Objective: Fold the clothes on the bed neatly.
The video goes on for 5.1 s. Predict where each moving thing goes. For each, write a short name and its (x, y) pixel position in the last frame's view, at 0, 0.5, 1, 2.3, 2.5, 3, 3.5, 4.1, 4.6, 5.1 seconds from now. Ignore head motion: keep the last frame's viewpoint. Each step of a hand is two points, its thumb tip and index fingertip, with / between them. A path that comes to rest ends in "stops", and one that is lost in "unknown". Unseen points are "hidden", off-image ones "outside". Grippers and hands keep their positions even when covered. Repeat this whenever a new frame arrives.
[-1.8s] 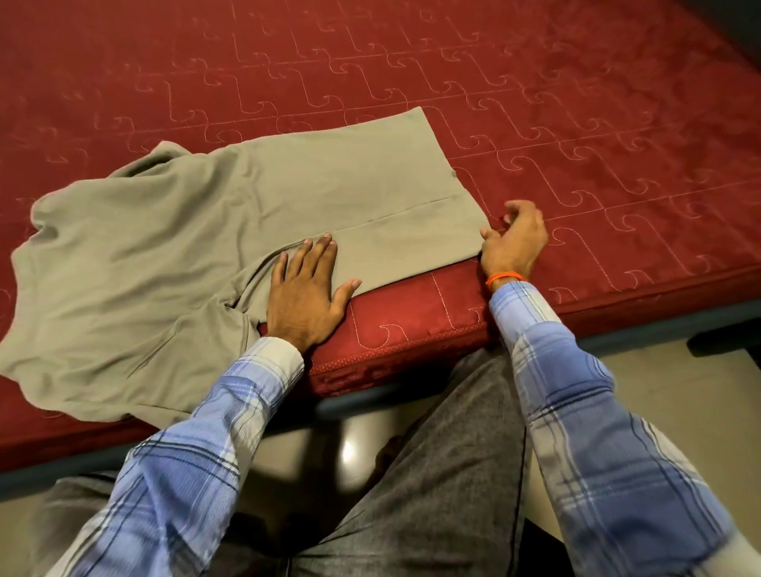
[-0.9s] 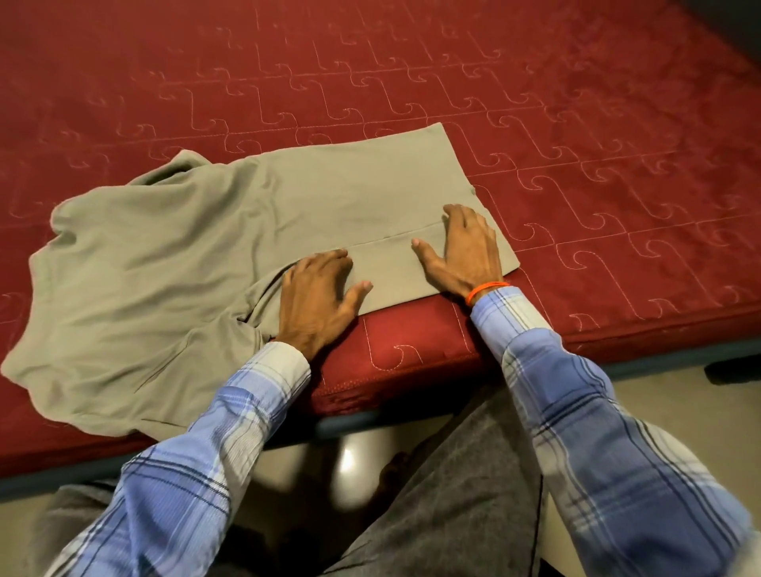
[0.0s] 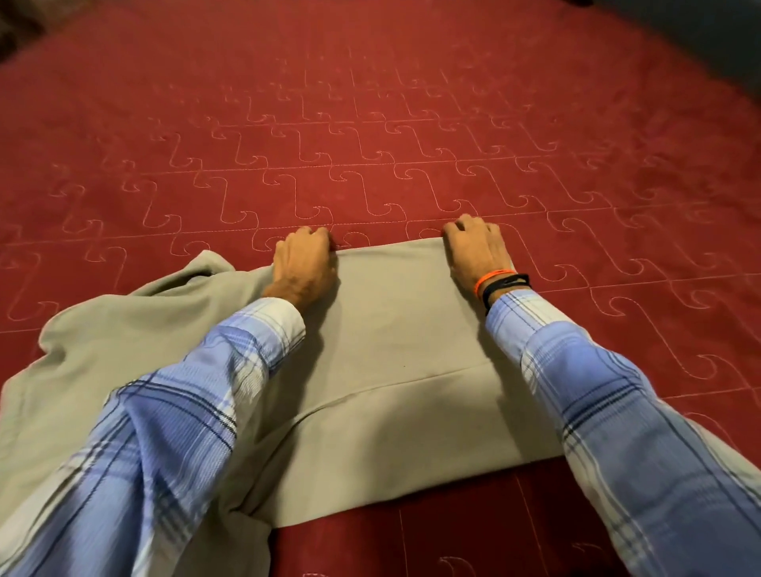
beige buttoned t-shirt: (309, 369) (292, 401) (252, 408) (280, 412) (273, 427) (273, 427) (273, 427) (254, 435) (241, 467) (262, 457)
left hand: (332, 252)/(325, 244) (334, 324)/(334, 300) (366, 381)/(372, 352) (408, 371)/(388, 327) (407, 370)/(387, 327) (407, 373)/(387, 327) (263, 381)/(261, 350) (113, 386)/(112, 371) (15, 352)/(45, 370) (56, 398)/(39, 381)
right hand: (464, 251)/(452, 229) (513, 295)/(501, 284) (515, 349)/(508, 333) (513, 280)/(526, 283) (511, 276)/(521, 268) (455, 330)/(496, 288) (315, 356)/(331, 332) (186, 331)/(214, 324) (118, 420)/(143, 399) (185, 448)/(167, 449)

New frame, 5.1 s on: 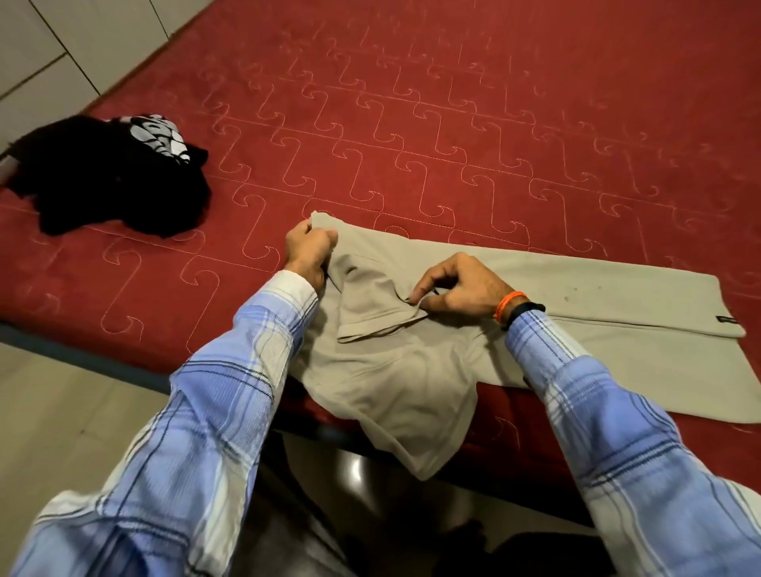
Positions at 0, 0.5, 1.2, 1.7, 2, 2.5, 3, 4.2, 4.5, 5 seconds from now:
beige buttoned t-shirt: (470, 333) (482, 326) (494, 328) (496, 326) (496, 326) (487, 332) (489, 340) (496, 327) stops
left hand: (334, 244)/(335, 228) (363, 306)/(319, 282) (364, 321)/(306, 287) (380, 341)/(340, 258) (380, 342)/(354, 293) (366, 460)/(394, 427) (354, 416)/(367, 402) (313, 323)/(285, 307) (342, 318)/(342, 297) (363, 333)/(350, 285)
right hand: (426, 305)/(414, 302) (422, 310)/(414, 292) (448, 318)/(437, 317) (408, 318)/(425, 276) (427, 321)/(434, 295) (439, 375)/(468, 363) (438, 385)/(442, 375) (402, 350)/(431, 321) (414, 303)/(419, 279) (426, 283)/(436, 281)

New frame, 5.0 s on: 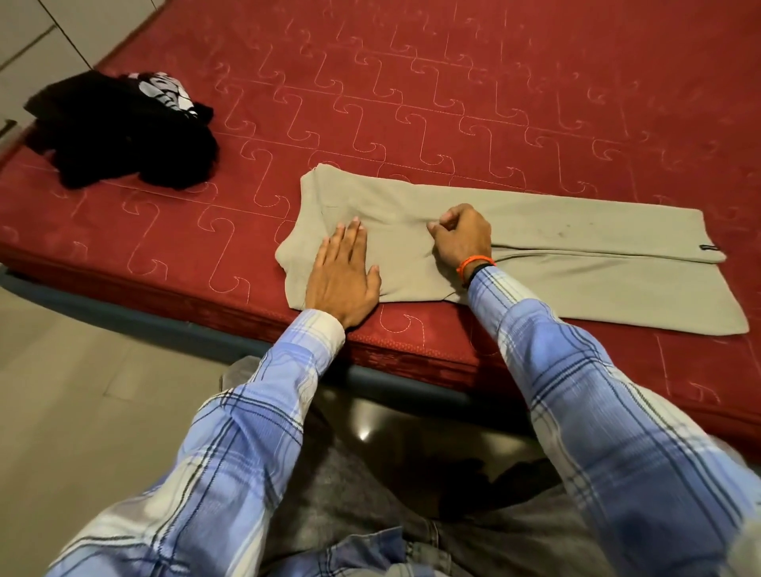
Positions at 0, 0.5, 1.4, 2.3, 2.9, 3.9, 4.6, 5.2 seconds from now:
beige buttoned t-shirt: (499, 252) (499, 251) (499, 251) (504, 249) (428, 236) (412, 246) (424, 241) (421, 235)
left hand: (373, 267)/(359, 226) (373, 266)/(358, 226) (606, 261)/(588, 227) (644, 265)/(622, 229) (494, 189)/(506, 211) (485, 198)/(465, 171) (478, 273)/(465, 251) (502, 299)/(488, 203)
right hand: (430, 222)/(440, 219) (393, 255)/(412, 216) (652, 264)/(673, 249) (704, 232)/(705, 231) (503, 218)/(499, 195) (511, 271)/(542, 238) (515, 270)/(547, 235) (515, 279)/(552, 233)

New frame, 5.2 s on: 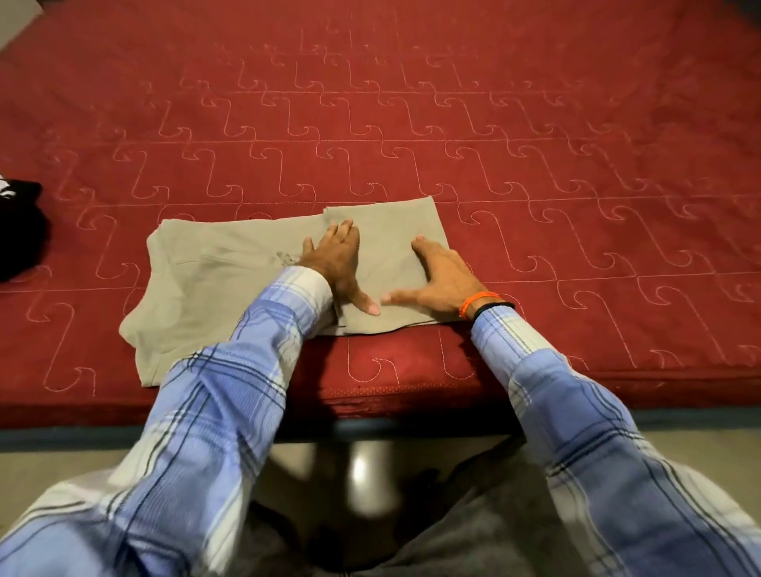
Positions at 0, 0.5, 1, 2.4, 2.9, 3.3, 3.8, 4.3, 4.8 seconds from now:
beige buttoned t-shirt: (285, 274) (285, 274) (288, 281) (217, 289) (218, 289) (215, 289) (205, 282) (174, 266) (264, 303)
left hand: (377, 318)/(350, 224) (359, 331)/(347, 219) (368, 336)/(359, 274) (174, 270)/(159, 244) (209, 291)/(189, 254) (188, 338)/(183, 320) (161, 365)/(167, 331) (134, 332)/(71, 304) (171, 290)/(166, 286)
right hand: (380, 297)/(415, 241) (378, 266)/(430, 216) (426, 271)/(454, 263) (220, 294)/(249, 251) (212, 298)/(255, 241) (226, 335)/(217, 325) (214, 327)/(218, 315) (202, 293)/(174, 268) (310, 261)/(338, 254)

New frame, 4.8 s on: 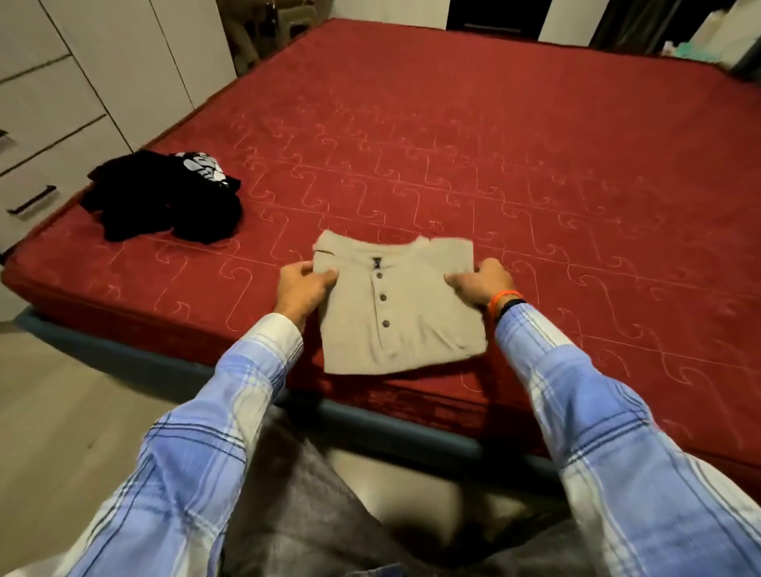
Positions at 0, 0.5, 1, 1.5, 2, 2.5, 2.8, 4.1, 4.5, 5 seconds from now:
beige buttoned t-shirt: (398, 303) (401, 318) (398, 317) (397, 319) (399, 316) (390, 274) (374, 221) (368, 178) stops
black t-shirt with white print: (167, 196) (167, 196) (167, 196) (167, 196) (167, 196) (167, 196) (167, 196) (167, 196) (168, 199) (219, 207)
left hand: (341, 274)/(334, 270) (340, 266)/(332, 267) (338, 260)/(336, 257) (349, 300)/(313, 292) (357, 312)/(352, 302) (339, 278)/(341, 254) (330, 223)/(329, 203) (215, 192)/(208, 179) (202, 236)/(179, 199) (293, 244)/(277, 215)
right hand: (447, 278)/(466, 279) (461, 278)/(461, 277) (410, 307)/(431, 292) (433, 309)/(469, 299) (438, 301)/(446, 293) (435, 257)/(438, 243) (411, 204)/(414, 194) (257, 194)/(259, 182) (200, 223)/(201, 186) (283, 219)/(282, 221)

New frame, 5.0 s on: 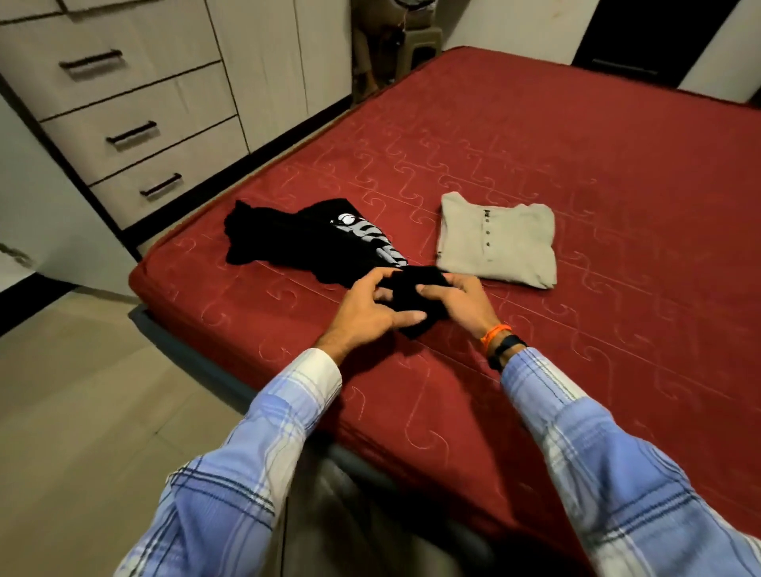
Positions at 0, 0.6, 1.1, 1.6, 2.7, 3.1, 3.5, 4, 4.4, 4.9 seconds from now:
black t-shirt with white print: (339, 252) (551, 372) (635, 430) (565, 416) (561, 448) (567, 447) (650, 398) (622, 446) (632, 447) (655, 441)
left hand: (420, 324)/(406, 284) (716, 408)/(719, 390) outside (657, 490)/(642, 444) (641, 466)/(604, 426) (619, 424)/(576, 415) (734, 362)/(676, 322) (669, 410)/(720, 362) (703, 391)/(695, 361) (676, 345)/(685, 323)
right hand: (415, 293)/(411, 293) outside outside (760, 542)/(716, 520) (641, 470)/(649, 432) (666, 434)/(658, 446) outside outside outside outside

